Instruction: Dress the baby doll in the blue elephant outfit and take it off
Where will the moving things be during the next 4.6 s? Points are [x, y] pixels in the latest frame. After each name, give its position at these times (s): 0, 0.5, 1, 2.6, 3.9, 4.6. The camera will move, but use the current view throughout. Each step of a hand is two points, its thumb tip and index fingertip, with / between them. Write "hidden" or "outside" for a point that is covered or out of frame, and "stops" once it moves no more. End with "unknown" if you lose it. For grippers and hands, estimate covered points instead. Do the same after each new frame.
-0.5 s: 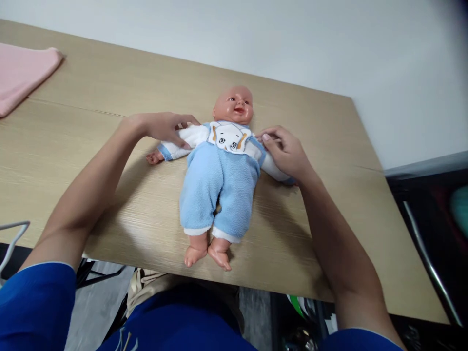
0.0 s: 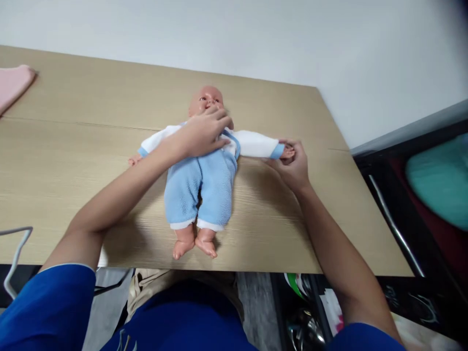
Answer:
left hand: [226, 141]/[229, 132] [248, 148]/[241, 142] [243, 136]/[235, 135] [223, 129]/[225, 125] [231, 157]/[229, 151] [241, 158]/[244, 138]
right hand: [260, 161]/[275, 143] [235, 149]/[245, 131] [241, 149]/[237, 148] [232, 146]/[233, 133] [241, 156]/[248, 158] [251, 162]/[262, 144]

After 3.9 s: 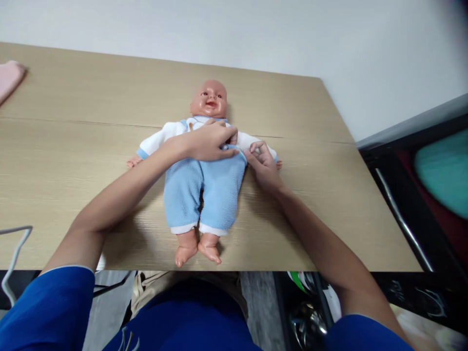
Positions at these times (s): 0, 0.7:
left hand: [233, 153]/[231, 147] [243, 154]/[246, 132]
right hand: [243, 152]/[250, 154] [253, 157]/[265, 139]

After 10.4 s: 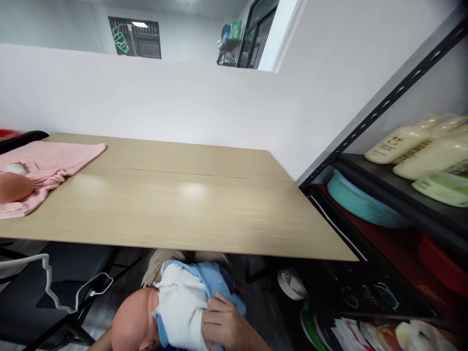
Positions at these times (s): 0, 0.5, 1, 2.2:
blue elephant overalls: [214, 285] [212, 284] [211, 285] [206, 293]
right hand: [192, 342]/[207, 342] [191, 340]/[206, 339] [184, 343]/[196, 336] [207, 288]/[196, 272]

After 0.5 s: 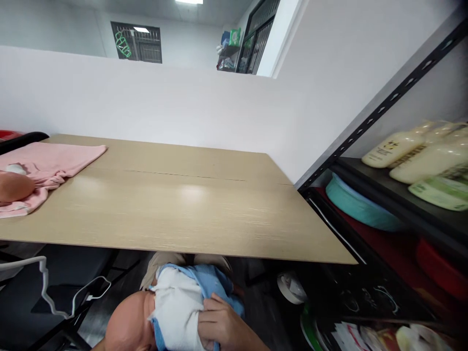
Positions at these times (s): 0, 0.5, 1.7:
blue elephant overalls: [212, 288] [211, 289] [207, 297]
right hand: [191, 345]/[206, 345] [184, 349]/[196, 342] [207, 292]/[196, 275]

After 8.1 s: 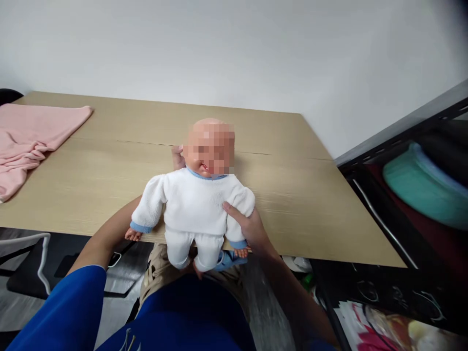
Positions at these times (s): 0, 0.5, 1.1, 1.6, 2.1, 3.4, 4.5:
baby doll in white top: [197, 207] [201, 190] [203, 176] [202, 177] [202, 174] [202, 174] [205, 171]
right hand: [222, 202]/[225, 192] [220, 174]/[221, 174] [227, 172]/[233, 164] [227, 174]/[235, 165] [227, 174]/[237, 160] [228, 175]/[234, 163] [236, 294]/[227, 278]

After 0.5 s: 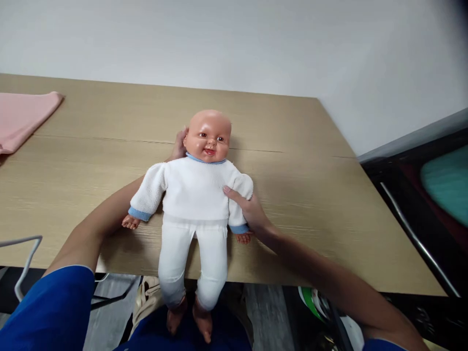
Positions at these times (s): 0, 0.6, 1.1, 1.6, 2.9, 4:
baby doll in white top: [196, 210] [199, 185] [198, 186] [198, 182] [198, 183] [200, 197]
right hand: [221, 187]/[222, 182] [229, 180]/[235, 167] [229, 182]/[238, 168] [230, 183]/[241, 163] [230, 184]/[237, 165] outside/[231, 326]

